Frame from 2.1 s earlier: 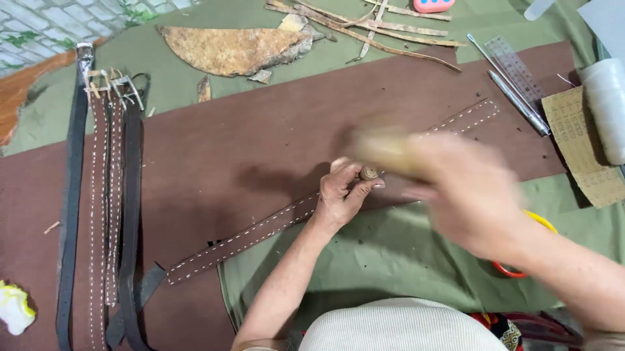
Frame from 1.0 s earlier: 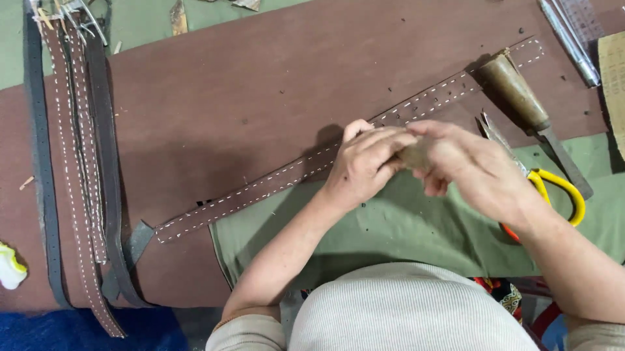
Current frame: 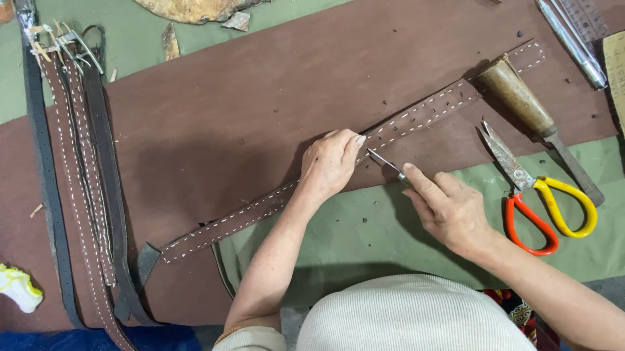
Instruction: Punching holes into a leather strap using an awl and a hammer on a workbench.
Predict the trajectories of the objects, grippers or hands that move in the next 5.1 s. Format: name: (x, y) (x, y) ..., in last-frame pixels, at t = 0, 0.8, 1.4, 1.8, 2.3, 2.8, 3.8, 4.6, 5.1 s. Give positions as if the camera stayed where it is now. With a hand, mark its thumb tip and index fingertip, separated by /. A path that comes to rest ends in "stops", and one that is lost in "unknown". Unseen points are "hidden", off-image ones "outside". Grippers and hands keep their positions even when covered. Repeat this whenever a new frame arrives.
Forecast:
brown leather strap with white stitching: (369, 141) (363, 145) (358, 149) (356, 153) (355, 153) (355, 150) (349, 152) (345, 156) (347, 157)
left hand: (358, 142)/(359, 146) (355, 139)/(362, 147) (359, 158)/(363, 153) (361, 159)/(363, 158) (359, 157)/(362, 159) (356, 157)/(361, 158) (357, 156)/(358, 137) (356, 155)/(359, 139) (360, 157)/(360, 131)
right hand: (412, 193)/(405, 170) (405, 191)/(406, 167) (410, 197)/(412, 172) (416, 201)/(414, 173) (417, 187)/(404, 170) (408, 191)/(404, 169) (416, 184)/(401, 164) (409, 198)/(405, 168) (398, 191)/(405, 165)

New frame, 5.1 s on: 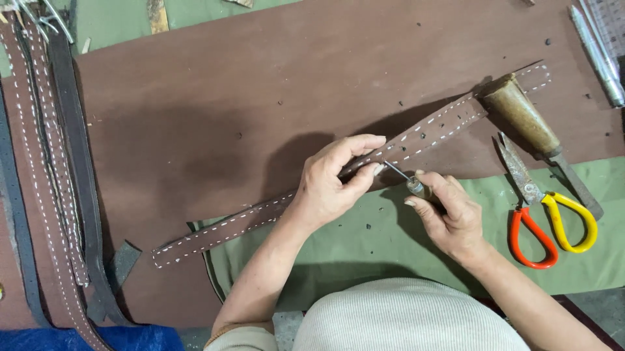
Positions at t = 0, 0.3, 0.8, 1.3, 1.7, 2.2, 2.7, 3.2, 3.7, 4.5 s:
brown leather strap with white stitching: (360, 163) (368, 167) (384, 155) (408, 170) (430, 168) (422, 171) (421, 172) (425, 165) (431, 169) (376, 205)
awl with wooden handle: (414, 184) (416, 186) (412, 159) (439, 177) (441, 183) hidden hidden hidden hidden (492, 175)
chisel-like hammering tool with thick wooden handle: (532, 127) (532, 127) (562, 96) (598, 65) stops
left hand: (378, 165)/(382, 138) (392, 169)/(396, 134) (401, 154)/(410, 112) (432, 176)/(436, 138) (438, 172)/(436, 170) (437, 172)/(431, 171) (432, 170)/(426, 171) (426, 167)/(425, 167) (425, 168)/(424, 161) (375, 239)/(358, 209)
right hand: (409, 200)/(419, 174) (408, 202)/(424, 176) (398, 170)/(410, 151) (439, 151)/(436, 145) (440, 153)/(441, 153) (442, 153)/(441, 170) (443, 153)/(437, 170) (446, 151)/(436, 170) (448, 152)/(441, 161) (500, 180)/(473, 184)

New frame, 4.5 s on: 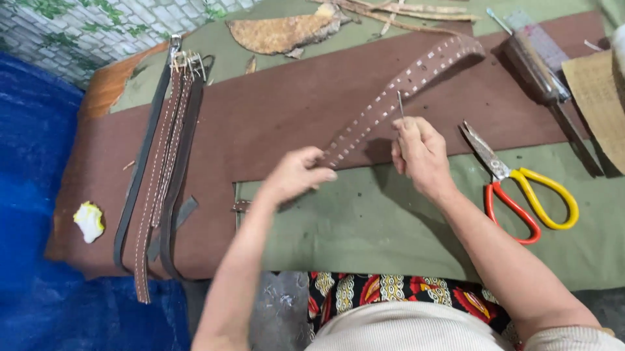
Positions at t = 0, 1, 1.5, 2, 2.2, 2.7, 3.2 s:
brown leather strap with white stitching: (337, 152) (352, 105) (347, 105) (343, 106) stops
awl with wooden handle: (402, 119) (368, 131) (371, 134) (379, 128) stops
left hand: (334, 174)/(328, 159) (345, 105)/(349, 107) stops
right hand: (407, 120)/(394, 129) (372, 133)/(364, 132) (375, 134)/(368, 137) (380, 133)/(378, 124) (375, 142)/(374, 134) (376, 139)/(376, 132) (380, 137)/(376, 131)

